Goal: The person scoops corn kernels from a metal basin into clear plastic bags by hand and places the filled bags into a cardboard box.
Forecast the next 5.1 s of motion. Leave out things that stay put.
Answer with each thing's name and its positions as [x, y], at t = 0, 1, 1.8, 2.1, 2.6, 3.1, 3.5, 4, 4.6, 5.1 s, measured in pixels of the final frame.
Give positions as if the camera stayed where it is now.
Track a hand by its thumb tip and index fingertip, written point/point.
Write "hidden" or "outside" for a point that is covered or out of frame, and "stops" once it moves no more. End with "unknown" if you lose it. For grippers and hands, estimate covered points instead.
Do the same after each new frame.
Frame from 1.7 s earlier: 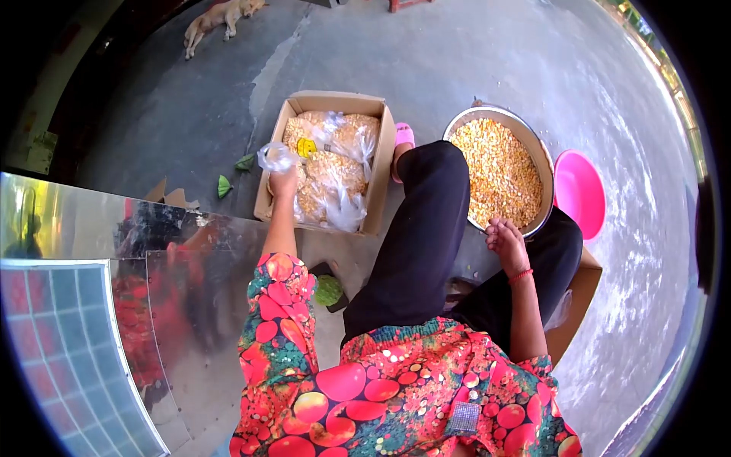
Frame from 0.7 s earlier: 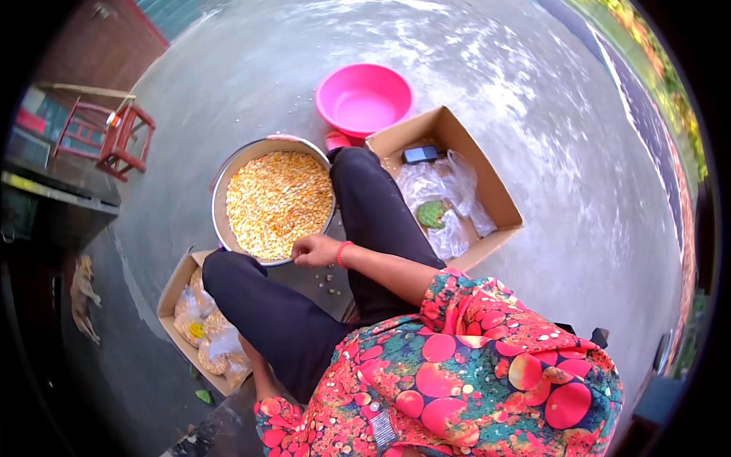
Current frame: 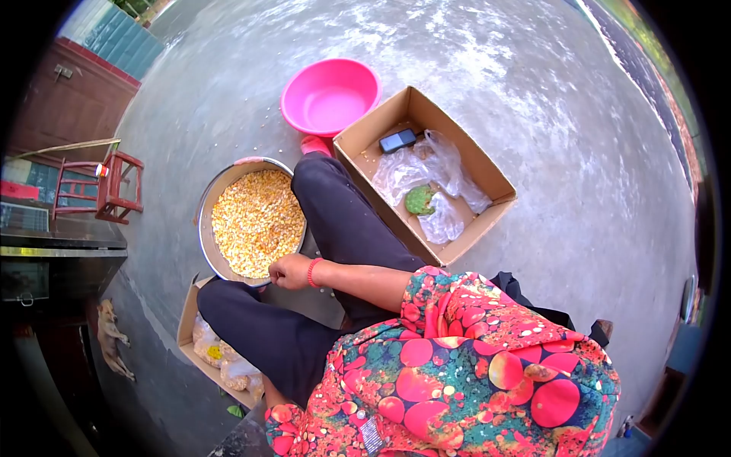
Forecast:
clear plastic bag, open-topped: [400, 174] [396, 173] [337, 138] [232, 227] [227, 243] [230, 241] [259, 271] [238, 263] [263, 236] [255, 255]
left hand: [261, 354]/[253, 354] [255, 372]/[248, 371] [222, 262]/[175, 254] [252, 235]/[214, 218] [233, 258]/[239, 249] [214, 272]/[207, 265] [240, 251]/[222, 224] [223, 242]/[220, 237] [257, 255]/[252, 254] [224, 253]/[227, 248]
right hand: [279, 283]/[274, 281] [405, 192]/[401, 187] [372, 148]/[349, 140] [275, 239]/[244, 234] [252, 248]/[234, 220] [256, 205]/[252, 209] [255, 235]/[249, 239] [240, 233]/[225, 240] [279, 258]/[259, 247] [266, 258]/[255, 252]

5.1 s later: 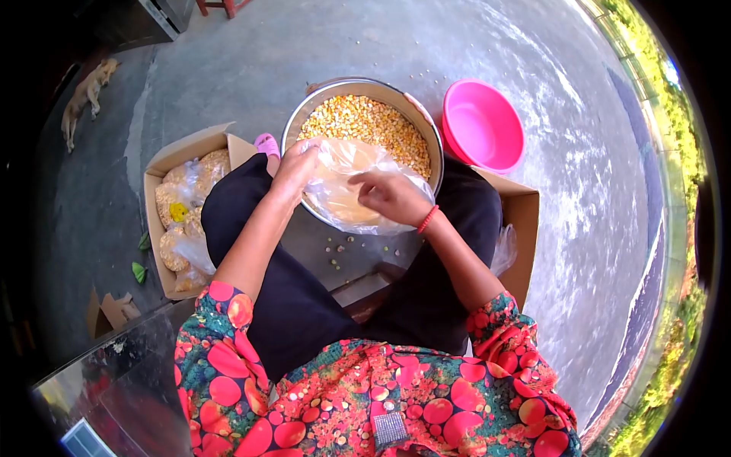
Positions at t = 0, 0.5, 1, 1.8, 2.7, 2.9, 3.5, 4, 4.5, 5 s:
left hand: [321, 148]/[326, 145] [319, 169]/[321, 156] [328, 171]/[343, 164] [319, 165]/[331, 154] [323, 168]/[325, 158] [320, 166]/[322, 154] [318, 172]/[324, 149] [339, 186]/[343, 160] [341, 186]/[342, 162] [325, 167]/[331, 157]
right hand: [364, 201]/[355, 182] [375, 178]/[356, 168] [366, 176]/[354, 163] [380, 160]/[376, 153] [337, 128]/[332, 117] [343, 127]/[347, 122] [364, 191]/[350, 182] [370, 117]/[368, 104] [351, 128]/[353, 126] [346, 181]/[345, 182]

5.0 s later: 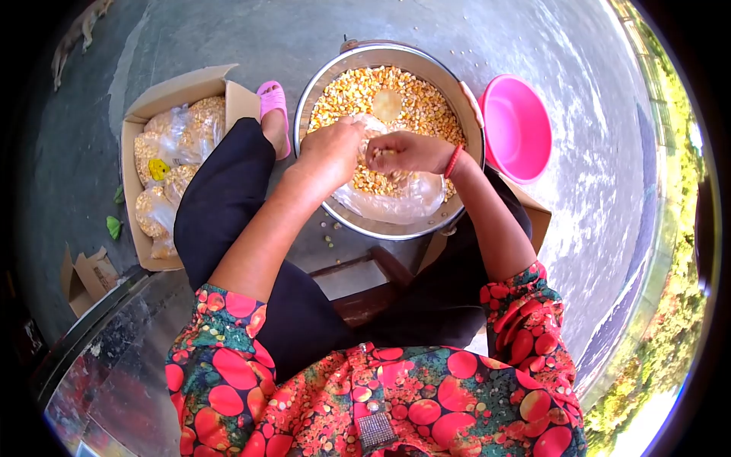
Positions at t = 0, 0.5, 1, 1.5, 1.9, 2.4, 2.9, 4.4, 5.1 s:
clear plastic bag, open-topped: [386, 181] [392, 174] [395, 186] [392, 186] [384, 181] [385, 174] [400, 171] [387, 177] [385, 171]
left hand: [346, 145]/[355, 134] [349, 160]/[370, 131] [356, 179]/[378, 163] [358, 170]/[373, 169] [344, 151]/[348, 148] [343, 152]/[343, 148] [342, 157]/[348, 149] [336, 163]/[352, 145] [328, 166]/[349, 130]
right hand: [370, 169]/[367, 167] [433, 157]/[427, 148] [384, 105]/[384, 80] [382, 103]/[384, 107] [378, 162]/[370, 157] [421, 155]/[412, 158] [470, 139]/[457, 137] [409, 180]/[398, 166] [428, 180]/[408, 177]

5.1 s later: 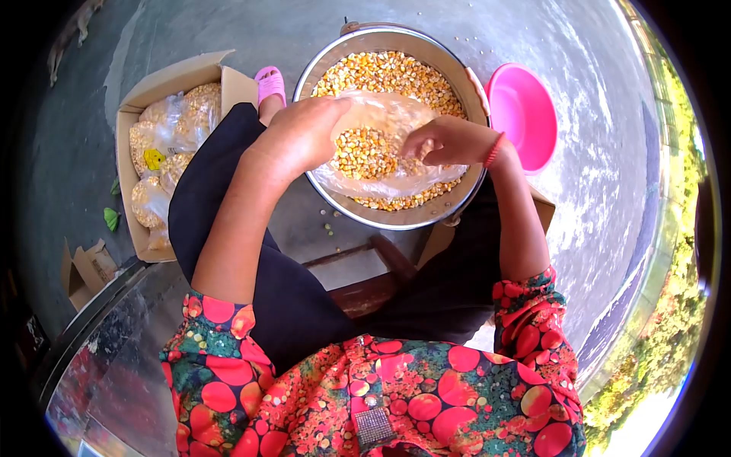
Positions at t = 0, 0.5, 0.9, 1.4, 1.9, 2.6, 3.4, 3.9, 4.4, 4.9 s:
clear plastic bag, open-topped: [383, 146] [392, 152] [387, 157] [383, 162] [388, 147] [403, 166] [401, 163] [394, 159] stops
left hand: [325, 141]/[346, 105] [348, 172]/[370, 130] [349, 167]/[367, 128] [348, 160]/[359, 118] [316, 130]/[342, 92] [348, 194]/[369, 152] [352, 178]/[365, 131] [352, 178]/[363, 118] [355, 187]/[365, 118] [355, 166]/[369, 117]
right hand: [426, 157]/[406, 154] [428, 83]/[420, 62] [409, 97]/[410, 88] [384, 140]/[371, 133] [446, 166]/[433, 147] [426, 102]/[416, 79] [417, 80]/[409, 88] [418, 115]/[399, 108] [414, 116]/[423, 107] [419, 111]/[419, 104]

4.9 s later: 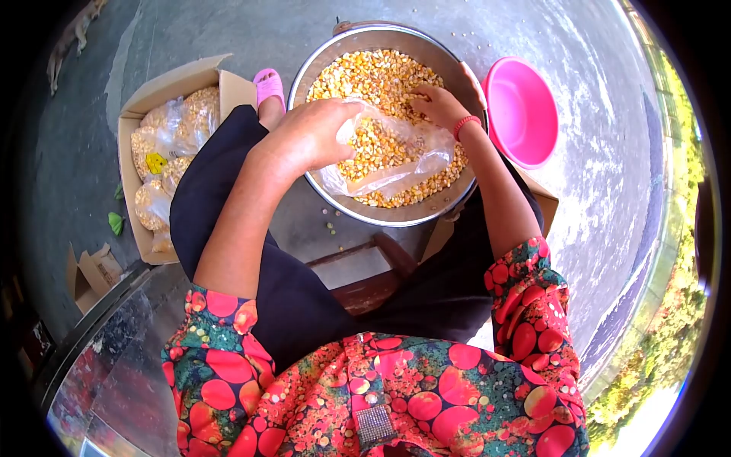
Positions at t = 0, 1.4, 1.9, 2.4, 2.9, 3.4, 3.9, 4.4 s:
clear plastic bag, open-topped: [386, 149] [379, 128] [392, 94] [395, 100] [379, 83] [386, 84] [394, 81] [400, 82]
left hand: [347, 154]/[359, 108] [350, 80]/[358, 82] [350, 57]/[360, 56] [364, 74]/[364, 69] [334, 45]/[337, 44] [363, 63]/[364, 66] [345, 41]/[354, 47] [367, 51]/[375, 59]
right hand: [411, 102]/[412, 96] [424, 119]/[421, 118] [466, 107]/[461, 80] [540, 192]/[537, 174] [423, 137]/[406, 114] [445, 85]/[449, 78] [397, 139]/[407, 129] [383, 151]/[377, 158]

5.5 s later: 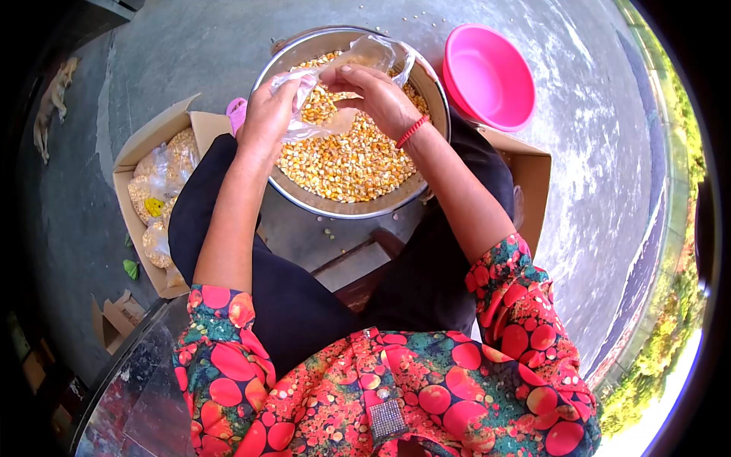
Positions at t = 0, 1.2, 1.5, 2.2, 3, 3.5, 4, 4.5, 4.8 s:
clear plastic bag, open-topped: [337, 94] [343, 92] [345, 89] [360, 92] [345, 83] [339, 78] [343, 74] [349, 71] [343, 72]
left hand: [303, 77]/[313, 75] [319, 92]/[320, 90] [333, 101]/[332, 94] [332, 100]/[335, 90] [307, 77]/[307, 81] [289, 61]/[294, 62] [293, 52]/[299, 64] [299, 51]/[299, 65] [302, 52]/[303, 66]
right hand: [345, 69]/[326, 77] [289, 179]/[282, 169] [268, 172]/[265, 164] [299, 184]/[304, 179] [314, 171]/[320, 178] [308, 153]/[312, 162] [309, 156]/[311, 162] [323, 134]/[323, 144] [334, 75]/[327, 89]

